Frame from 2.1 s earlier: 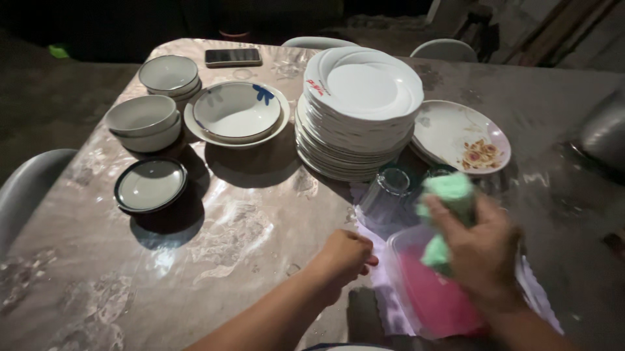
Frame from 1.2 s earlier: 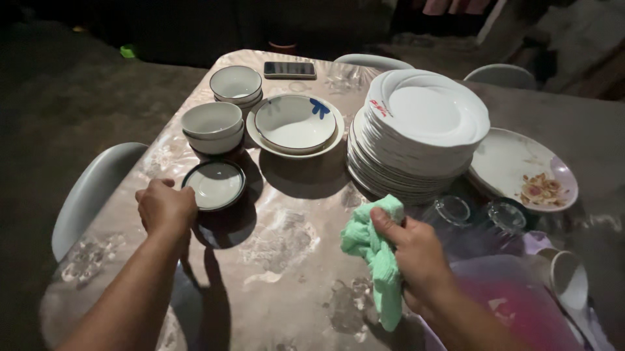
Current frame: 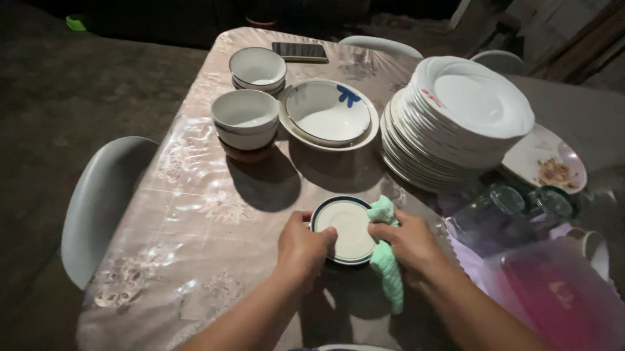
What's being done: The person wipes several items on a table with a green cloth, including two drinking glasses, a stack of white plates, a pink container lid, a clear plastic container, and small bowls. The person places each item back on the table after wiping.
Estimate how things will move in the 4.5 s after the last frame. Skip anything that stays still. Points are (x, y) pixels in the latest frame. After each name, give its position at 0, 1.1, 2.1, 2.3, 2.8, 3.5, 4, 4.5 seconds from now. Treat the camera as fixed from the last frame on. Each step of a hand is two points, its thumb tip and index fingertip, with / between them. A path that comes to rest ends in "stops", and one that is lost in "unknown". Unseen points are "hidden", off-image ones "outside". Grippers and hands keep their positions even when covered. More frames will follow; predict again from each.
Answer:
green cloth: (386, 253) (401, 230) (373, 208) (368, 195) (410, 207) (397, 194) (370, 195) (434, 185)
small white saucer with dark rim: (345, 228) (360, 232) (361, 210) (361, 208) (373, 214) (388, 229) (352, 190) (410, 211)
left hand: (332, 233)/(312, 218) (334, 213)/(326, 220) (349, 201)/(348, 195) (356, 205)/(355, 196) (343, 213)/(342, 206) (377, 189)/(396, 214) (326, 166)/(377, 172) (379, 173)/(434, 182)
right hand: (369, 227)/(367, 220) (397, 196)/(407, 182) (382, 222)/(374, 197) (375, 218)/(369, 187) (414, 195)/(402, 193) (397, 144)/(383, 177) (383, 211)/(374, 178) (437, 171)/(425, 161)

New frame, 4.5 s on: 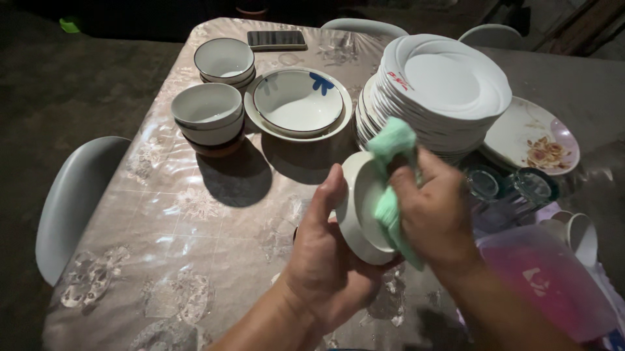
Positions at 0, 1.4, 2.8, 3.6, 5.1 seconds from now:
green cloth: (394, 180) (333, 264) (386, 250) (386, 246) (374, 268)
small white saucer with dark rim: (367, 208) (313, 248) (318, 212) (228, 226) (379, 199)
left hand: (327, 169)/(389, 178) (282, 192)/(336, 201) (282, 195)/(297, 206) (206, 209)/(196, 207) (357, 191)/(343, 186)
right hand: (395, 165)/(385, 154) (353, 264)/(335, 249) (374, 218)/(367, 226) (382, 218)/(376, 220) (360, 249)/(357, 225)

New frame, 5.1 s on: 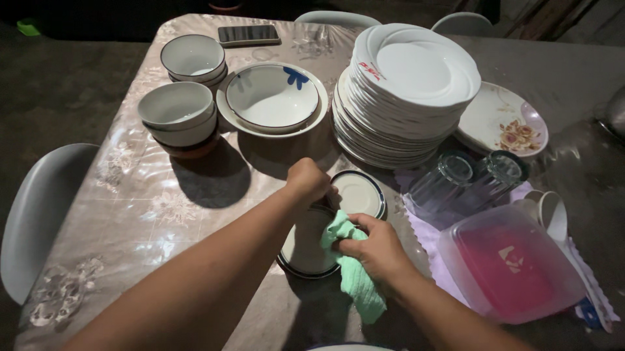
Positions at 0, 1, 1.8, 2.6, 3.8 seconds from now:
green cloth: (353, 265) (352, 261) (325, 244) (332, 209) (365, 209)
small white saucer with dark rim: (311, 243) (311, 243) (317, 210) (329, 225) (327, 217)
left hand: (336, 189)/(322, 185) (269, 201)/(271, 200) (293, 202)/(295, 201) (308, 208)/(307, 206) (295, 204)/(301, 204)
right hand: (338, 248)/(336, 223) (349, 228)/(354, 229) (324, 235)/(325, 223) (344, 216)/(337, 203) (364, 184)/(353, 175)

